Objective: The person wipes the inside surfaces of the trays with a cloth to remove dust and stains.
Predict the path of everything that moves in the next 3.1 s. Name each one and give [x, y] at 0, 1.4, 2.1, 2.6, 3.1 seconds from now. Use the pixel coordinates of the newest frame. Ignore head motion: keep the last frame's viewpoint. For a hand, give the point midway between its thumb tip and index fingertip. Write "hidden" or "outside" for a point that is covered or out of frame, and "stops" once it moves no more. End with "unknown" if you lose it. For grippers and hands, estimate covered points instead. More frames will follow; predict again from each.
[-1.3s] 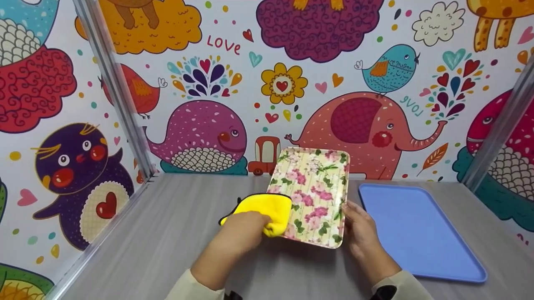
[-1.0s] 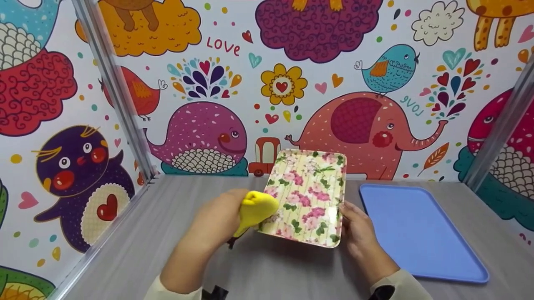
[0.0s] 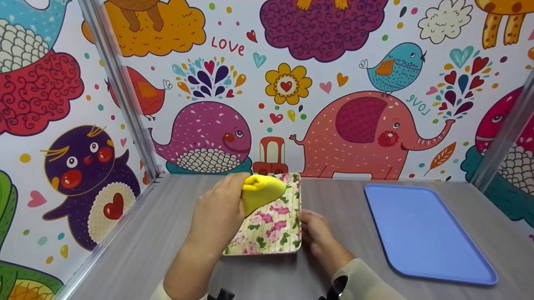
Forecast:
yellow cloth with black trim: [260, 194] [272, 203] [277, 206] [279, 208] [281, 210]
left hand: [249, 191] [263, 198] [268, 203] [270, 204] [272, 208]
right hand: [295, 216] [302, 219] [368, 198] [420, 199] [465, 212]

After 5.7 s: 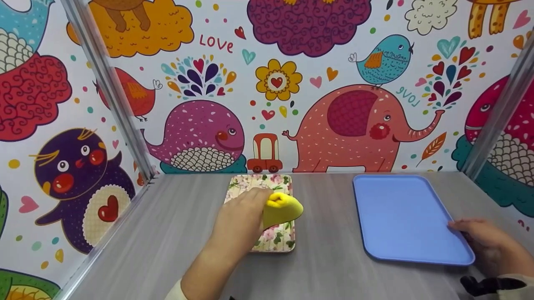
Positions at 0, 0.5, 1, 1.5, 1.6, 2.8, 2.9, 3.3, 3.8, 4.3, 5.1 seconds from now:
blue plastic tray: hidden hidden [387, 202] [358, 201] [356, 200] [334, 196] [334, 196] [337, 194] [333, 194] [329, 194] [334, 194]
yellow cloth with black trim: [279, 210] [279, 211] [281, 215] [280, 210] [282, 209] [295, 214] [296, 212] [303, 206] [327, 203] [348, 213] [352, 221]
left hand: [271, 210] [273, 210] [272, 207] [268, 199] [269, 198] [306, 237] [308, 235] [321, 227] [348, 223] [365, 237] [367, 250]

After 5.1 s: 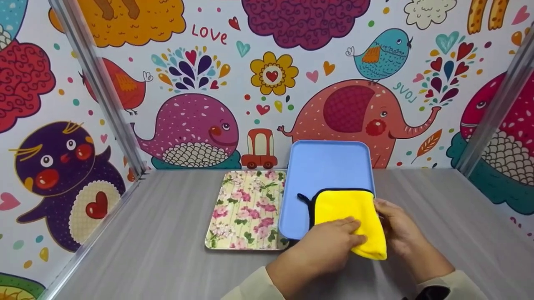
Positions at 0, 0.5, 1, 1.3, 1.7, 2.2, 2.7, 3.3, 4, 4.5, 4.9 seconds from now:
blue plastic tray: [330, 192] [334, 190] [341, 188] [343, 186] [344, 185] [338, 188] [332, 191] [324, 195] [316, 200] stops
yellow cloth with black trim: [347, 219] [342, 218] [325, 210] [320, 205] [315, 199] [310, 193] [305, 194] [309, 190] [324, 196] [327, 199] [321, 198]
left hand: [362, 248] [351, 244] [332, 235] [325, 232] [320, 225] [317, 215] [311, 211] [316, 205] [328, 211] [332, 217] [324, 213]
right hand: [369, 201] [372, 202] [379, 199] [383, 197] [384, 198] [379, 200] [374, 202] [366, 205] [356, 210] [353, 209] [351, 211]

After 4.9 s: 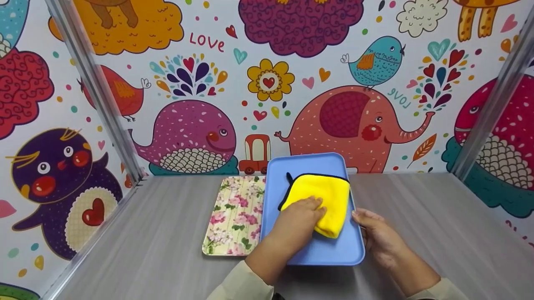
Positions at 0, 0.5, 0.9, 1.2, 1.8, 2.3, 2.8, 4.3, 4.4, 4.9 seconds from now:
blue plastic tray: [311, 208] [312, 210] [310, 212] [306, 215] [305, 219] [301, 224] [297, 229] stops
yellow cloth with black trim: [318, 203] [302, 197] [291, 193] [280, 189] [274, 185] [278, 184] [285, 183] [298, 186] [299, 189] [296, 192]
left hand: [321, 218] [306, 209] [295, 206] [286, 202] [278, 197] [284, 196] [292, 199] [309, 201] [310, 203] [306, 209]
right hand: [347, 215] [349, 216] [348, 216] [346, 217] [343, 217] [340, 221] [335, 224] stops

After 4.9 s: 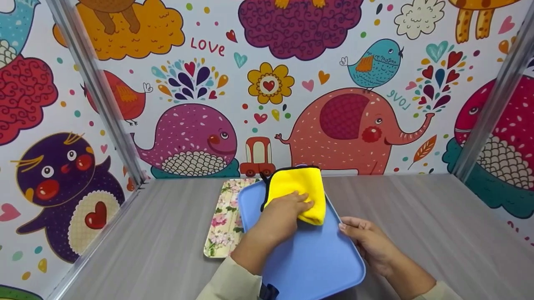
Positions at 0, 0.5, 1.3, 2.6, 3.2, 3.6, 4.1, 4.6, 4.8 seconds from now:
blue plastic tray: [296, 232] [300, 230] [302, 229] [308, 219] stops
yellow cloth with black trim: [296, 194] [289, 194] [277, 194] [275, 191] [285, 189] [291, 189] [298, 190] [306, 194] [309, 196]
left hand: [306, 211] [301, 209] [288, 210] [287, 207] [299, 203] [306, 205] [312, 207] [319, 212] [321, 215]
right hand: [333, 227] [336, 224] [339, 221] [344, 217] stops

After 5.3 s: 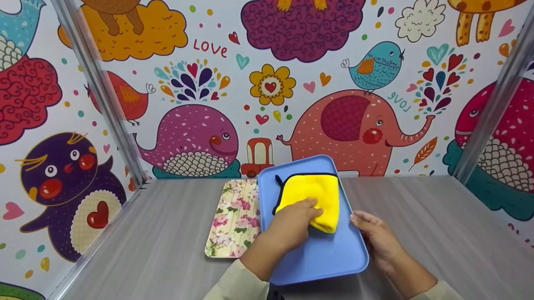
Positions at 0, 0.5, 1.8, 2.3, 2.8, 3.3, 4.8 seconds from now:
blue plastic tray: [310, 219] [313, 216] [320, 206] [321, 204] [318, 204] [315, 206] [311, 211]
yellow cloth with black trim: [310, 201] [303, 201] [288, 196] [290, 194] [296, 193] [303, 194] [322, 202]
left hand: [317, 221] [311, 219] [298, 213] [300, 212] [307, 210] [314, 212] [332, 220]
right hand: [346, 218] [349, 216] [354, 213] [356, 212] [353, 212] [352, 213] [349, 215]

